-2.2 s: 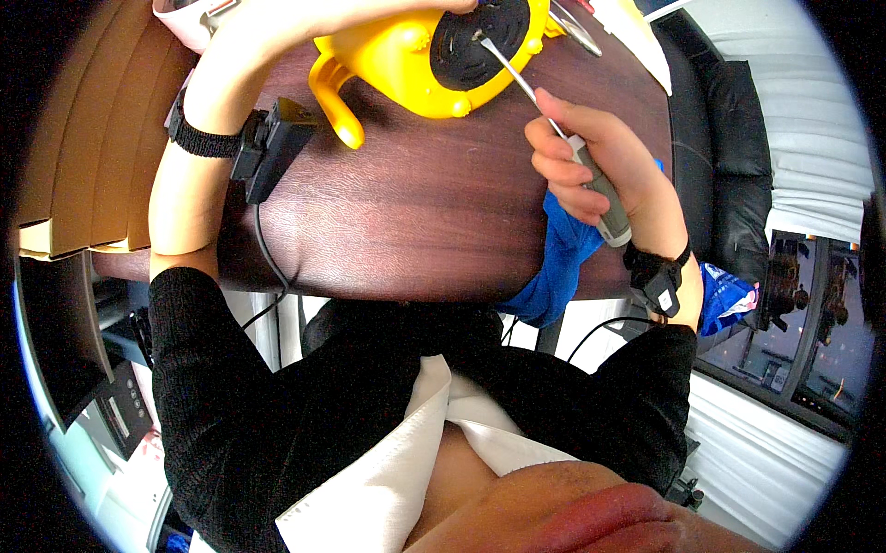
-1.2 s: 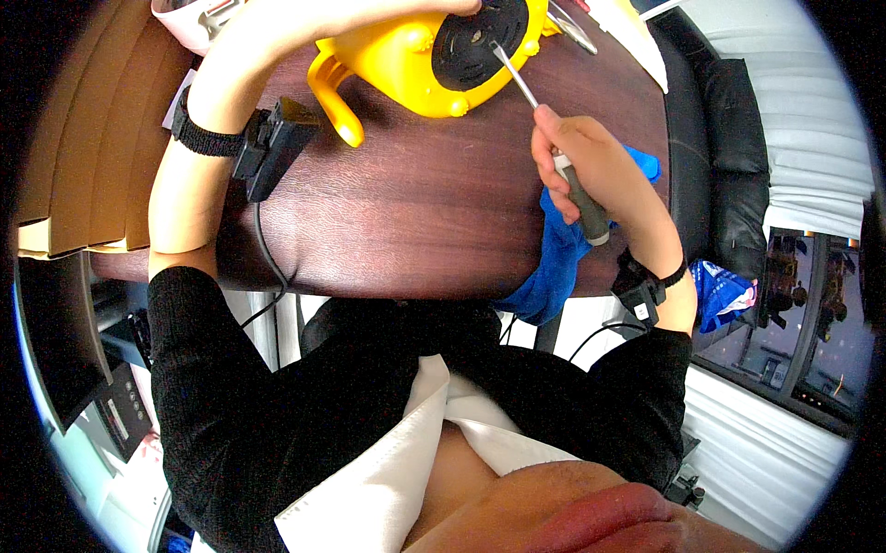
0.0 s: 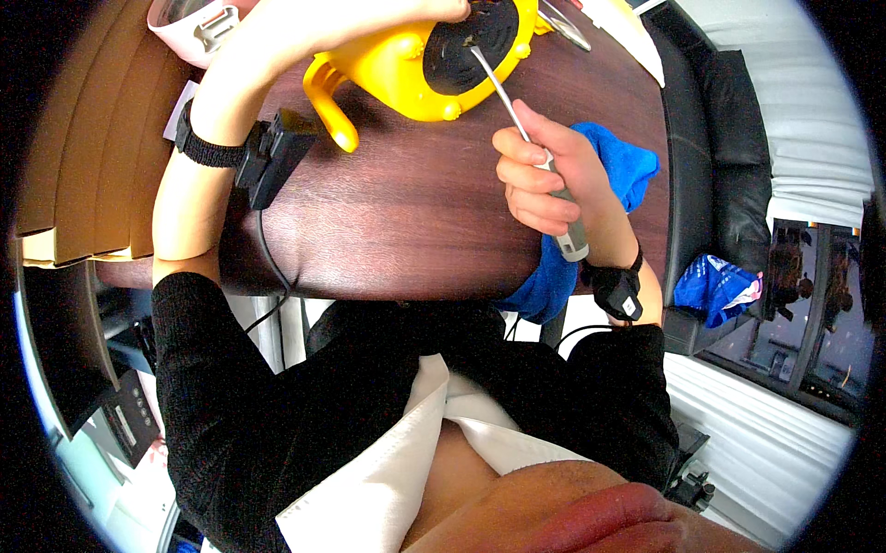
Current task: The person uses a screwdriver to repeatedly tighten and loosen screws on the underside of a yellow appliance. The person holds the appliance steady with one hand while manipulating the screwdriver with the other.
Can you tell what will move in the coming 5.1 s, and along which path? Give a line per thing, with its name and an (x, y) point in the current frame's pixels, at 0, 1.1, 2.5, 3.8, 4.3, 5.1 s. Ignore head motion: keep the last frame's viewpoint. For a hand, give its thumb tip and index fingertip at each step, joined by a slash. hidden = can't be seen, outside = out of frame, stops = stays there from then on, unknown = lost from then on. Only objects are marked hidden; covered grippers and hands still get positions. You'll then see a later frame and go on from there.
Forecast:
gray and white screwdriver: (541, 159) (539, 178) (536, 169) (538, 175) (537, 170) (556, 142)
yellow appliance with black base: (415, 53) (432, 69) (430, 61) (429, 65) (433, 70) (438, 75)
small metal screw: (468, 41) (474, 69) (472, 57) (473, 64) (472, 65) (478, 69)
left hand: (464, 2)/outside (493, 41)/outside (465, 29)/outside (457, 40)/outside (480, 30)/outside (473, 48)/outside
right hand: (522, 103)/(545, 157) (517, 128)/(539, 173) (527, 118)/(531, 169) (511, 123)/(541, 170) (512, 118)/(533, 164) (531, 125)/(547, 166)

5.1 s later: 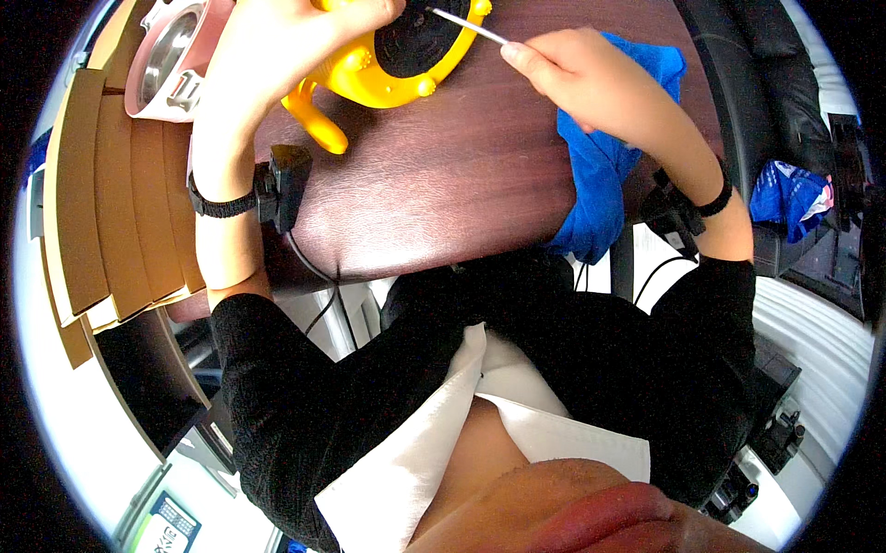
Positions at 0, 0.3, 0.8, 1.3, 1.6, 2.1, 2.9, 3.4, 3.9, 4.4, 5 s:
gray and white screwdriver: (543, 61) (538, 105) (532, 104) (534, 110) (536, 110) (528, 110) (546, 33) (478, 29) (463, 21) (457, 19) (453, 19)
yellow appliance with black base: (383, 41) (383, 38) (380, 38) (381, 37) (381, 37) (374, 41) (374, 38) (372, 32) (373, 30) (367, 30) (365, 27)
left hand: (394, 3)/outside outside (405, 7)/outside outside (390, 1)/outside (385, 5)/outside outside outside outside outside outside
right hand: (503, 52)/(545, 90) (501, 60)/(534, 119) (494, 61)/(527, 120) (495, 64)/(531, 109) (495, 65)/(535, 109) (483, 65)/(524, 105) (513, 31)/(548, 37) (436, 28)/(443, 10) (422, 21)/(429, 9) stops

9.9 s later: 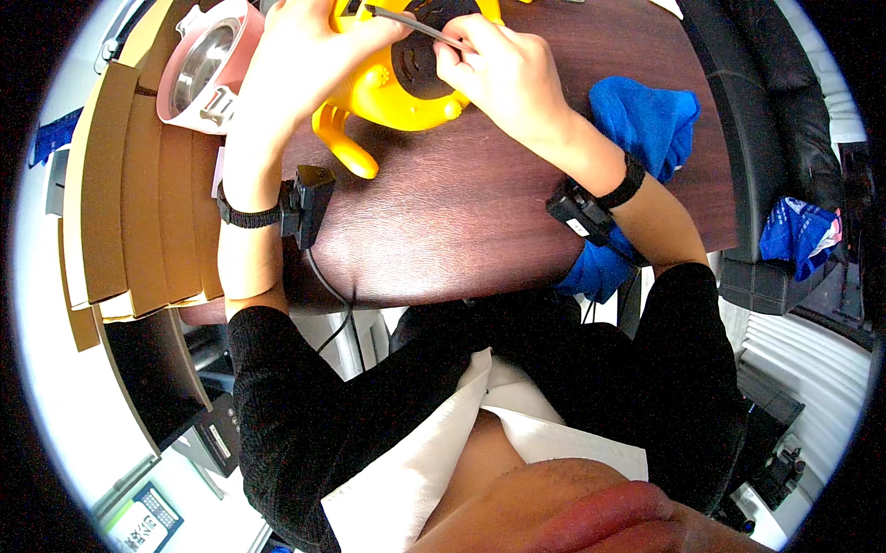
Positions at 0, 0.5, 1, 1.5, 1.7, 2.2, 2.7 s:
gray and white screwdriver: (475, 55) (473, 36) (540, 48) (514, 89) (473, 100) stops
yellow appliance with black base: (399, 62) (396, 63) (383, 52) (378, 50) (379, 49) (386, 58) (385, 59)
left hand: (407, 17)/outside (409, 17)/outside (386, 4)/outside (373, 1)/outside (382, 0)/outside (393, 4)/outside (400, 5)/outside
right hand: (436, 54)/(450, 41) (448, 47)/(460, 33) (521, 16)/(530, 28) (506, 61)/(523, 58) (507, 27)/(529, 34) (438, 41)/(449, 27) (434, 45)/(441, 33)

